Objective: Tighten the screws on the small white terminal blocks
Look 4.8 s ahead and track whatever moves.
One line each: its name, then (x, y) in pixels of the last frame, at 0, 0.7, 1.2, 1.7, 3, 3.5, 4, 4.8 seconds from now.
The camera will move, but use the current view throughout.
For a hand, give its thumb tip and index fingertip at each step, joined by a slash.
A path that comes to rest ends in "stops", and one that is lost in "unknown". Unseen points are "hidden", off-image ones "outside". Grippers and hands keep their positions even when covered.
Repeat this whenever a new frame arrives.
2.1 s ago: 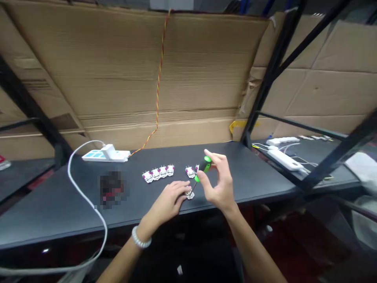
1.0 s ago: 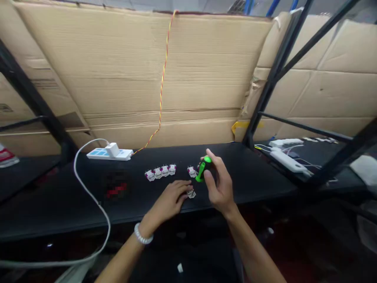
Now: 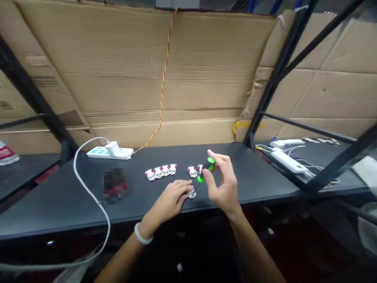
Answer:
green and black screwdriver: (205, 171) (213, 165) (214, 168) (214, 167) (243, 163) stops
small white terminal block: (192, 193) (191, 192) (191, 195) hidden hidden hidden hidden (181, 173)
left hand: (188, 195)/(195, 191) (186, 194)/(193, 190) (189, 199)/(199, 190) (189, 197)/(198, 189) (186, 182)/(191, 184) (185, 182)/(194, 177) (195, 187)/(202, 186) (197, 187)/(202, 184)
right hand: (207, 170)/(207, 152) (216, 165)/(218, 149) (213, 163)/(217, 154) (214, 163)/(219, 154) (243, 157)/(252, 148) stops

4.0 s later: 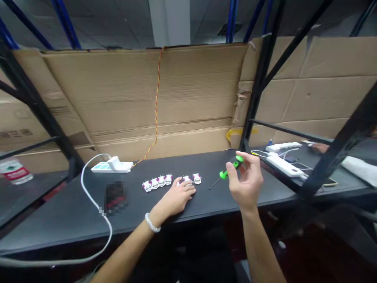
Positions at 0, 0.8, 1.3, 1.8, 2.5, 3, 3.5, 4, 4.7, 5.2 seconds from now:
green and black screwdriver: (229, 169) (228, 169) (228, 169) (228, 169) (228, 170) (227, 170) (226, 170) (225, 171) (222, 170) (217, 173)
left hand: (190, 197)/(198, 195) (192, 197)/(198, 193) (188, 201)/(194, 195) (189, 200)/(193, 194) (188, 199)/(191, 193) (183, 194)/(187, 184) (181, 190)/(189, 185) (183, 188)/(189, 184) (168, 183)/(171, 174) (169, 190)/(173, 184)
right hand: (228, 164)/(235, 155) (226, 164)/(233, 155) (226, 164)/(233, 155) (226, 165)/(233, 155) (226, 165)/(232, 156) (225, 165)/(230, 155) (223, 165)/(229, 156) (222, 166)/(228, 156) (219, 166)/(225, 157) (214, 168)/(220, 158)

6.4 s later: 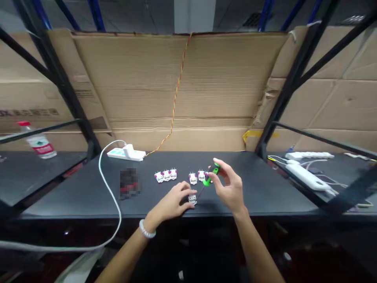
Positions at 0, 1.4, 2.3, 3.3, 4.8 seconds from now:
green and black screwdriver: (210, 176) (204, 178) (205, 175) (203, 179) (206, 175)
right hand: (209, 173)/(212, 161) (211, 176)/(204, 163) (211, 174)/(206, 160) (205, 178)/(203, 164) (211, 173)/(209, 158)

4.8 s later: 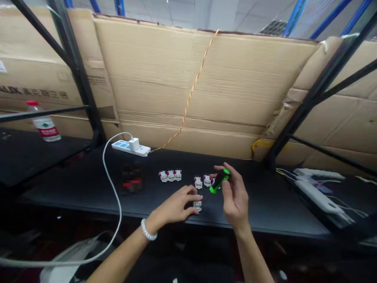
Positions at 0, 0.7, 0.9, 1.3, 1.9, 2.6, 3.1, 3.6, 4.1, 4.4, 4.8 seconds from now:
right hand: (223, 181)/(223, 165) (214, 186)/(222, 169) (221, 183)/(225, 166) (216, 183)/(224, 167) (220, 184)/(226, 165) (219, 184)/(225, 165) (222, 185)/(226, 165) (225, 185)/(228, 164) (224, 184)/(227, 164) (220, 184)/(226, 166) (226, 184)/(229, 165)

